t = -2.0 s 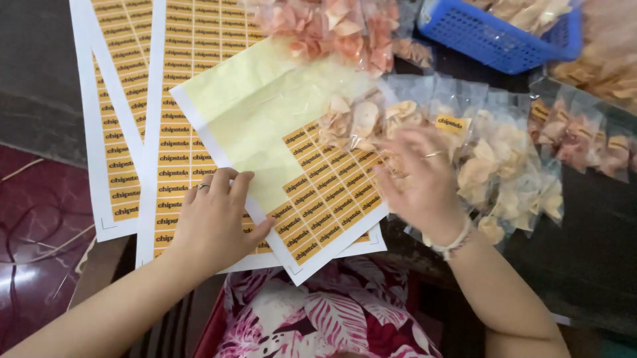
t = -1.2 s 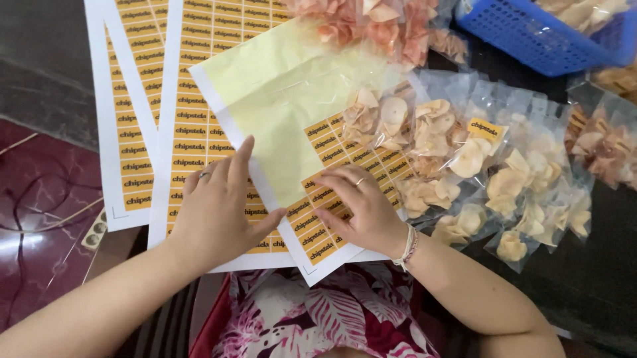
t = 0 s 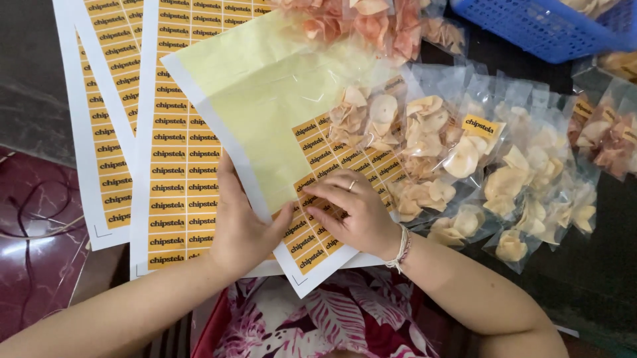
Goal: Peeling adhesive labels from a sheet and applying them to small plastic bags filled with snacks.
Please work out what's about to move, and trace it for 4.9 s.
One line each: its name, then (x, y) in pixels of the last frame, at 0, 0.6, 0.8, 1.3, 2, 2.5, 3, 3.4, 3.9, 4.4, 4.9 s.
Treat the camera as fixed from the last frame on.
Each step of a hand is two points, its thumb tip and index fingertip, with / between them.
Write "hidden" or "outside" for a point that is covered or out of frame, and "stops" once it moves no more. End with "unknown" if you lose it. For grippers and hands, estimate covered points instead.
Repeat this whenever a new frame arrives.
partly peeled label sheet with yellow backing: (293, 145) (290, 148) (290, 148) (290, 148) (290, 148) (290, 148) (290, 148) (290, 148) (288, 145) (281, 139) (281, 137)
left hand: (288, 203)/(229, 148) (305, 214)/(295, 173) (303, 214)/(294, 182) (297, 237)/(283, 189) (296, 230)/(284, 190) (296, 230)/(284, 190) (293, 229)/(276, 187) (290, 240)/(262, 170) (287, 228)/(283, 171) (273, 204)/(291, 188) (263, 255)/(288, 198)
right hand: (307, 208)/(302, 191) (308, 203)/(313, 169) (308, 202)/(313, 164) (298, 204)/(297, 184) (309, 184)/(310, 176) (308, 182)/(307, 174) (305, 186)/(305, 177) (292, 212)/(291, 178) (293, 200)/(294, 172) (299, 191)/(298, 171) (292, 197)/(291, 177)

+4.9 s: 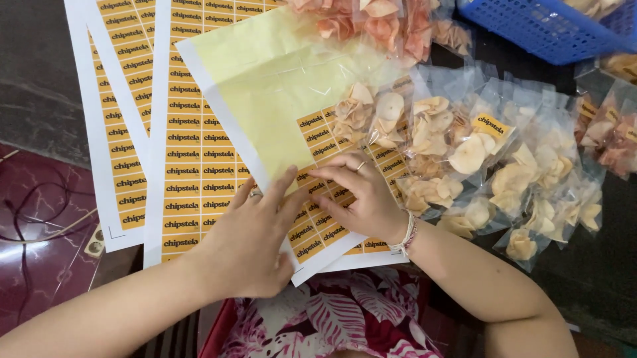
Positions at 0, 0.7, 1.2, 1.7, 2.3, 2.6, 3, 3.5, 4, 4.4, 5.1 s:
left hand: (282, 254)/(305, 197) (294, 183)/(301, 185) (307, 193)/(305, 199) (267, 199)/(298, 173) (288, 221)/(298, 162) (301, 227)/(287, 174) (315, 234)/(285, 193) (309, 233)/(287, 203) (304, 231)/(293, 213) (302, 233)/(296, 217) (300, 234)/(298, 208)
right hand: (312, 196)/(310, 175) (313, 194)/(311, 180) (315, 196)/(311, 185) (311, 195)/(307, 174) (318, 202)/(315, 165) (323, 213)/(322, 190) (315, 222)/(317, 207) (314, 220)/(317, 207) (314, 219)/(318, 212) (317, 213)/(318, 211) (324, 201)/(323, 202)

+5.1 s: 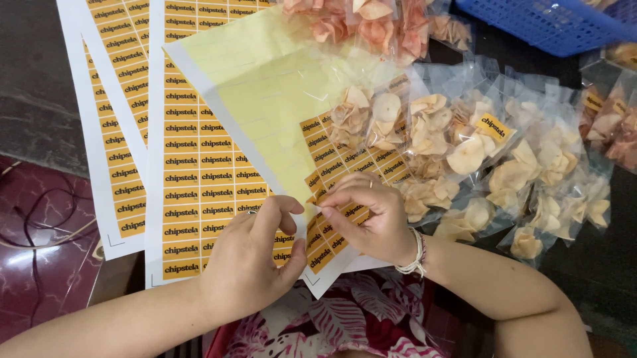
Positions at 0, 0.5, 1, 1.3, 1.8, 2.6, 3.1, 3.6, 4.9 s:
yellow chipstela label: (316, 201) (317, 205) (322, 204) (324, 201) (316, 233) (329, 222) (336, 220) (343, 215) (329, 206)
clear bag of pale chips: (477, 147) (477, 147) (477, 147) (477, 147) (477, 147) (477, 147) (477, 147) (479, 143) outside
left hand: (299, 240)/(295, 214) (298, 238)/(302, 218) (296, 239)/(295, 232) (295, 236)/(292, 232) (320, 243)/(317, 237) (317, 227)/(305, 243) (320, 223)/(315, 230) (327, 216)/(325, 214) (318, 212)/(317, 220)
right hand: (321, 208)/(321, 208) (326, 205)/(326, 207) (331, 202)/(333, 206) (337, 197)/(339, 204) (320, 237)/(328, 232) (354, 219)/(350, 211) (433, 158)/(454, 110) (481, 153)/(561, 94) outside

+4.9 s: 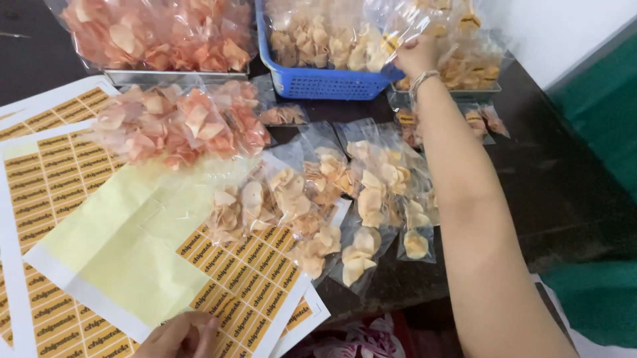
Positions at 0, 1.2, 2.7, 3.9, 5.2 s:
yellow chipstela label: (219, 308) (222, 308) (355, 230) (384, 180) (370, 186)
clear bag of pale chips: (390, 48) (341, 49) (390, 85) hidden hidden
clear bag of pale chips: (317, 248) (317, 248) (317, 248) (320, 240) (345, 213)
left hand: (214, 318)/(217, 326) (212, 314)/(215, 321) (339, 247)/(336, 241) (344, 251)/(321, 223) (348, 216)/(338, 213)
right hand: (402, 55)/(399, 51) (339, 57)/(338, 55) (367, 223)/(364, 221) (393, 174)/(389, 173) (377, 180)/(377, 175)

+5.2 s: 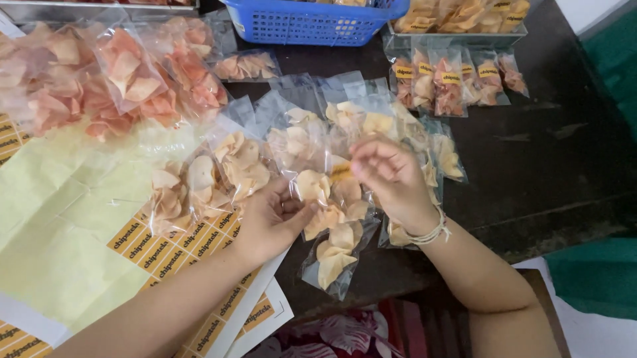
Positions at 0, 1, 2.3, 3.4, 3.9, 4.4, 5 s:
yellow chipstela label: (342, 171) (318, 201) (315, 203) (311, 201) (316, 203) stops
clear bag of pale chips: (317, 197) (317, 206) stops
left hand: (316, 206)/(304, 202) (320, 218)/(309, 204) (321, 218)/(313, 197) (315, 201)/(319, 193) (312, 200)/(310, 201) (308, 196)/(308, 207) (316, 198)/(314, 202)
right hand: (351, 163)/(353, 156) (327, 195)/(331, 192) (324, 198)/(328, 193) (322, 200)/(335, 179) (321, 207)/(334, 157) (325, 202)/(333, 158) (318, 211)/(319, 177)

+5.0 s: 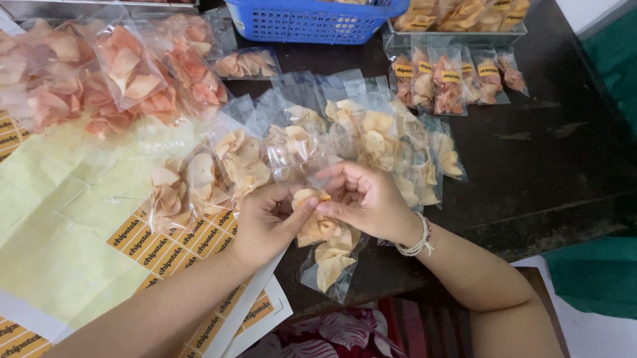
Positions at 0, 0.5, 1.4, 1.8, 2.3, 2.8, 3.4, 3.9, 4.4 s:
yellow chipstela label: (317, 198) (317, 199) (318, 197) (315, 197) (316, 193) (315, 196) (316, 194) (315, 193) (322, 186)
clear bag of pale chips: (315, 207) (315, 205) (316, 204) (315, 203) (316, 201) (315, 203) (316, 202) (315, 201) (322, 193)
left hand: (316, 194)/(313, 199) (306, 187)/(306, 195) (311, 193)/(313, 188) (313, 196)/(309, 183) (305, 194)/(311, 182) (301, 200)/(311, 187) (310, 195)/(308, 194) (311, 193)/(308, 190) (301, 202)/(306, 180)
right hand: (318, 208)/(318, 174) (323, 198)/(322, 181) (326, 194)/(324, 178) (320, 207)/(317, 177) (327, 197)/(322, 170) (333, 197)/(325, 167) (330, 183)/(324, 169) (323, 194)/(322, 173) (332, 189)/(331, 165)

